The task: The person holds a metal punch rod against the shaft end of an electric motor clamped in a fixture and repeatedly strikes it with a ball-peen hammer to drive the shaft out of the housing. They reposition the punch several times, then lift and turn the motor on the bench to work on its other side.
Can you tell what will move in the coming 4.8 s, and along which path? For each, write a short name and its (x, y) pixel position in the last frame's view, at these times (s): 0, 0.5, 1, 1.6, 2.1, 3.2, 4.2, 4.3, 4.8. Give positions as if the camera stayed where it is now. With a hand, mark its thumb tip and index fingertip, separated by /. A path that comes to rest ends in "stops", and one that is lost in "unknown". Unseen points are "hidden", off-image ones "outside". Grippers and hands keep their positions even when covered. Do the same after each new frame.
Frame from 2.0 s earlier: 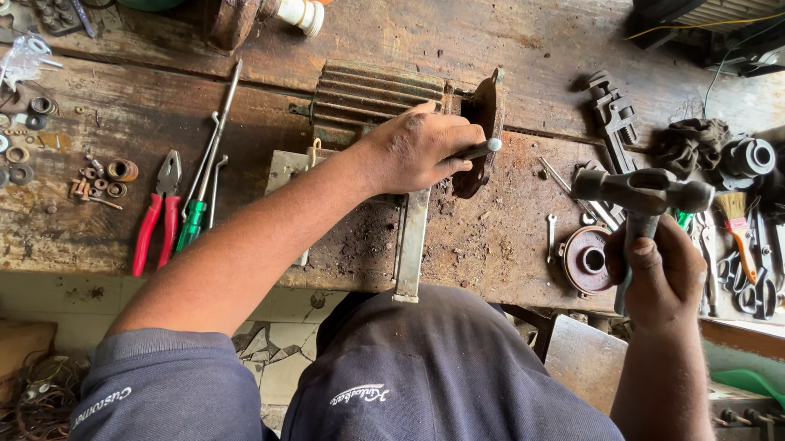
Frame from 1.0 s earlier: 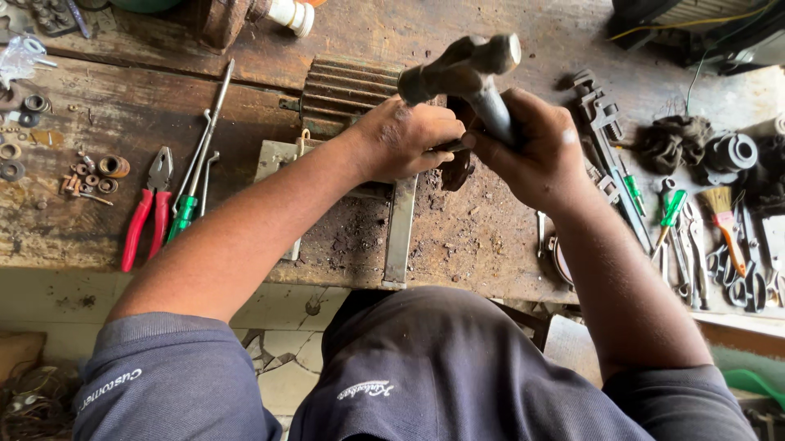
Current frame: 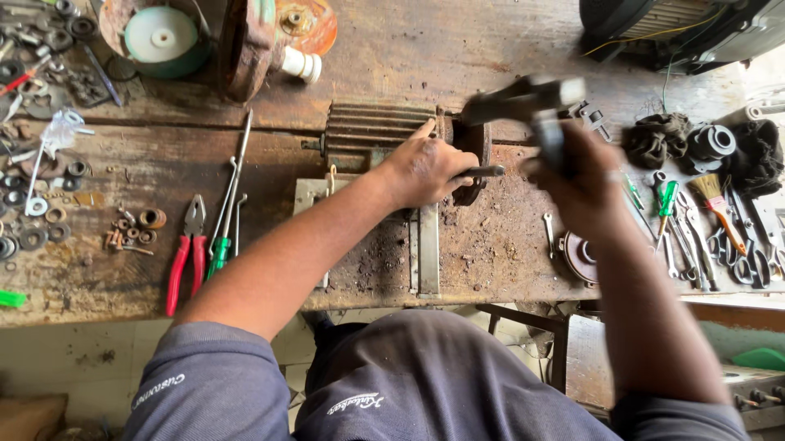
ball-peen hammer: (541, 120) (616, 147) (646, 152) (593, 171) (579, 164) (596, 147) (559, 159) (564, 148) (759, 136)
steel punch rod: (478, 172) (472, 168) (461, 163) (460, 147) (467, 145) (462, 140) (466, 146) stops
left hand: (466, 179)/(465, 176) (462, 179)/(458, 174) (461, 180)/(461, 159) (463, 166)/(455, 155) (462, 162)/(450, 156) (466, 157)/(452, 148) (461, 156)/(457, 152) (461, 159)/(460, 150) (467, 159)/(463, 150)
right hand: (529, 163)/(542, 132) (577, 184)/(585, 182) (646, 193)/(661, 186) (598, 203)/(616, 199) (585, 201)/(601, 188) (595, 185)/(600, 176) (569, 190)/(578, 182) (584, 177)/(593, 165) (625, 178)/(645, 148)

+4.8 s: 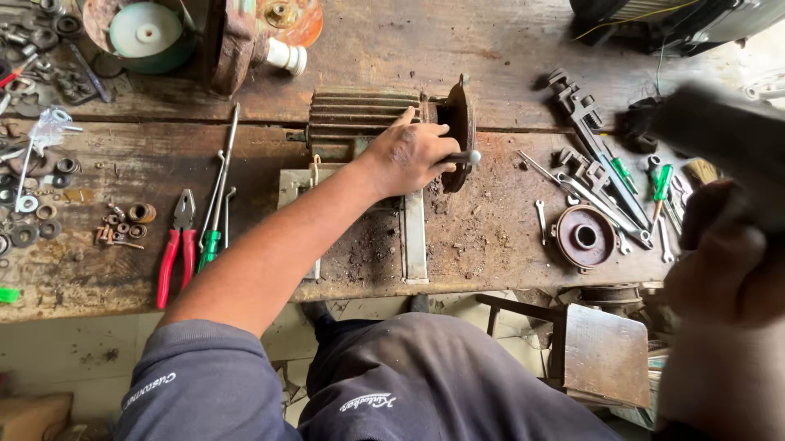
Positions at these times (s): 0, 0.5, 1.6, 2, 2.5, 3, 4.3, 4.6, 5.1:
ball-peen hammer: (734, 153) (751, 161) (591, 186) (565, 182) (566, 214) (538, 216) (524, 184) (509, 150) (517, 192)
steel punch rod: (457, 157) (458, 157) (454, 131) (456, 148) (463, 165) (467, 157) (474, 189) (475, 173) (475, 200)
left hand: (455, 169)/(452, 160) (459, 166)/(455, 156) (456, 151)/(437, 147) (450, 154)/(440, 152) (440, 161)/(438, 165) (453, 165)/(446, 157) (464, 203)/(472, 196) (458, 178)/(474, 179) (449, 196)/(467, 196)
right hand: (606, 193)/(626, 162) (693, 234)/(692, 218) (586, 219)/(584, 217) (561, 216)/(561, 207) (546, 224)/(559, 211) (536, 237)/(541, 216) (472, 210)/(498, 195) (468, 173)/(484, 164) (471, 201)/(487, 195)

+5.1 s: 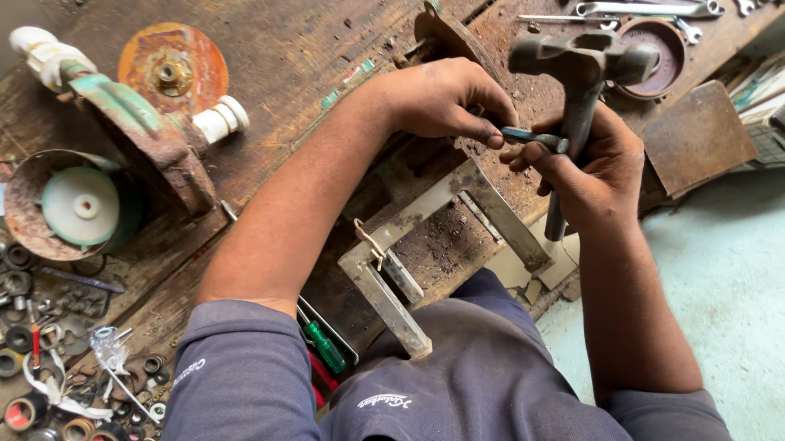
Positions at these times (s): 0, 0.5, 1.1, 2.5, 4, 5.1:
ball-peen hammer: (580, 104) (570, 112) (594, 110) (675, 145) (719, 215) (681, 217)
steel punch rod: (530, 137) (527, 145) (539, 146) (550, 155) (544, 113) (543, 106)
left hand: (495, 148)/(511, 133) (495, 147)/(510, 133) (502, 151)/(516, 140) (533, 150)/(516, 163) (527, 117)/(520, 133) (532, 110)/(522, 129)
right hand: (533, 147)/(544, 127) (529, 158)/(538, 138) (550, 159)/(559, 141) (640, 188)/(660, 155) (700, 237)/(681, 228) (665, 244)/(666, 230)

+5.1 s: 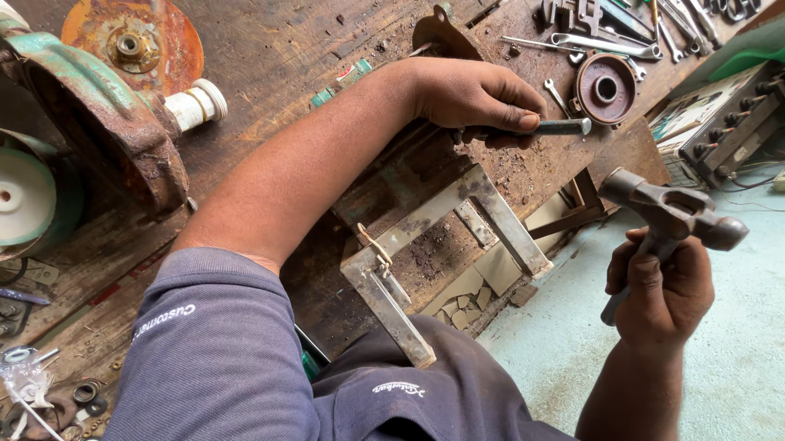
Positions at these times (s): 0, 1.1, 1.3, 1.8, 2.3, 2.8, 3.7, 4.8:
ball-peen hammer: (660, 235) (647, 229) (648, 232) (664, 186) (674, 225) (660, 230) (666, 177) (663, 226)
steel punch rod: (549, 127) (552, 134) (549, 145) (553, 135) (554, 137) (555, 132) (552, 133) (548, 127)
left hand: (542, 130)/(524, 148) (543, 135)/(527, 152) (534, 143)/(517, 157) (533, 145)/(526, 150) (536, 140)/(527, 157) (539, 137)/(529, 154) (531, 150)/(521, 159) (534, 130)/(520, 149)
right hand: (648, 259)/(645, 246) (636, 250)/(629, 240) (635, 256)/(628, 244) (667, 227)/(676, 194) (671, 252)/(660, 232) (653, 257)/(640, 243) (667, 199)/(673, 195) (663, 256)/(650, 243)

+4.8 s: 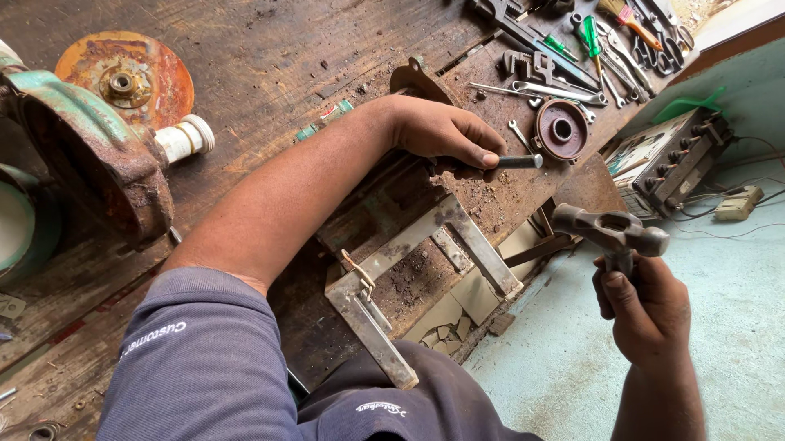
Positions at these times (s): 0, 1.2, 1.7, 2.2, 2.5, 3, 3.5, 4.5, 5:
ball-peen hammer: (614, 249) (769, 219) outside (626, 227) (602, 221) (723, 227) (708, 237) (611, 242) (632, 254)
steel punch rod: (509, 162) (507, 160) (509, 161) (510, 163) (509, 167) (506, 169) (509, 161) (508, 163) (518, 177)
left hand: (496, 165)/(486, 181) (492, 163)/(480, 177) (495, 170)/(485, 184) (498, 166)/(484, 185) (497, 170)/(483, 185) (492, 176)/(486, 187) (498, 163)/(475, 181) (508, 158)/(474, 190) (515, 172)/(484, 194)
right hand: (616, 276)/(605, 265) (750, 254)/(721, 244) (771, 264)/(739, 241) (630, 255)/(620, 253) (615, 244)/(612, 247) (721, 255)/(692, 260) (710, 275)/(689, 267) (615, 268)/(611, 257) (633, 276)/(626, 274)

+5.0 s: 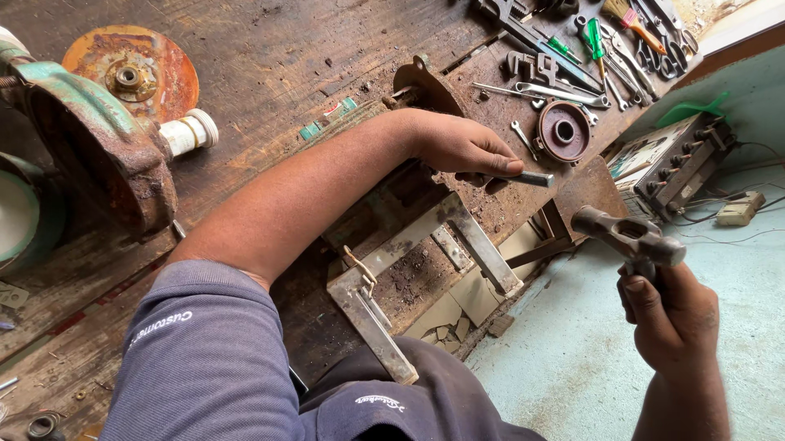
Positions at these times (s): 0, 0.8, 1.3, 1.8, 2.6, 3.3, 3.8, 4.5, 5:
ball-peen hammer: (635, 254) (611, 255) (603, 248) (558, 234) (780, 331) (631, 257) (603, 269) (590, 274) (593, 271)
steel punch rod: (522, 176) (518, 183) (512, 180) (512, 176) (505, 178) (510, 169) (516, 160) (513, 168) (515, 172)
left hand: (519, 171)/(488, 193) (516, 179)/(483, 193) (507, 178)/(497, 185) (503, 175)/(477, 187) (493, 174)/(465, 187) (497, 171)/(483, 192) (509, 161)/(500, 185) (504, 166)/(484, 187) (508, 173)/(486, 190)
right hand: (636, 276)/(629, 274) (610, 280)/(609, 265) (600, 275)/(603, 254) (596, 257)/(596, 250) (671, 265)/(662, 258) (637, 271)/(614, 268) (601, 283)/(585, 284) (587, 290)/(574, 289) (590, 291)/(576, 287)

